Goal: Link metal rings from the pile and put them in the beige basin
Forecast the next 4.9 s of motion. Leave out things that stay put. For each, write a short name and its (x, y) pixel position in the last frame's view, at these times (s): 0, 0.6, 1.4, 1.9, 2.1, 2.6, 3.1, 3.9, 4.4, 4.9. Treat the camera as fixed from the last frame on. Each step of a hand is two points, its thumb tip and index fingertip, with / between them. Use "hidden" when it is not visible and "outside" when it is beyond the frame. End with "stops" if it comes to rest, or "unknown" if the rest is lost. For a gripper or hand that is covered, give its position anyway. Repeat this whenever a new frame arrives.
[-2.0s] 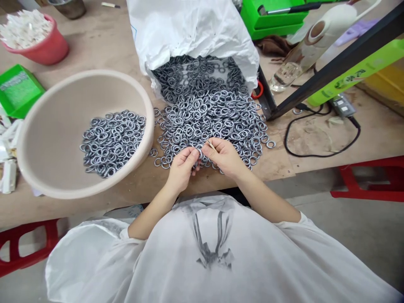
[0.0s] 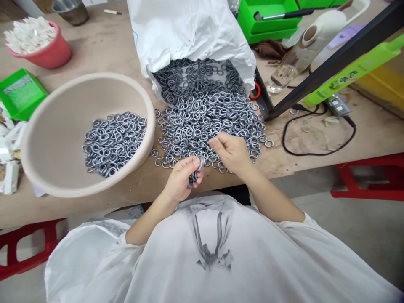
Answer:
bunch of metal rings: (196, 170) (183, 166) (195, 157) (197, 160) (202, 168) hidden hidden hidden hidden hidden
small cream-handled tool: hidden (232, 119) (212, 143) (207, 156) hidden hidden hidden (209, 148) (212, 148) (215, 148)
left hand: (200, 157)/(196, 168) (186, 151)/(190, 156) (197, 149)/(197, 158) (200, 152)/(197, 161) (201, 163)/(197, 176) (127, 133)/(110, 119) (185, 148)/(183, 146) (197, 143)/(195, 150) (196, 146)/(194, 147) (198, 149)/(198, 150)
right hand: (208, 140)/(219, 153) (224, 120)/(227, 123) (203, 146)/(208, 156) (198, 160)/(209, 167) (207, 142)/(219, 155) (227, 135)/(229, 150) (224, 139)/(227, 152) (195, 150)/(202, 152) (198, 149)/(200, 146) (201, 148)/(201, 149)

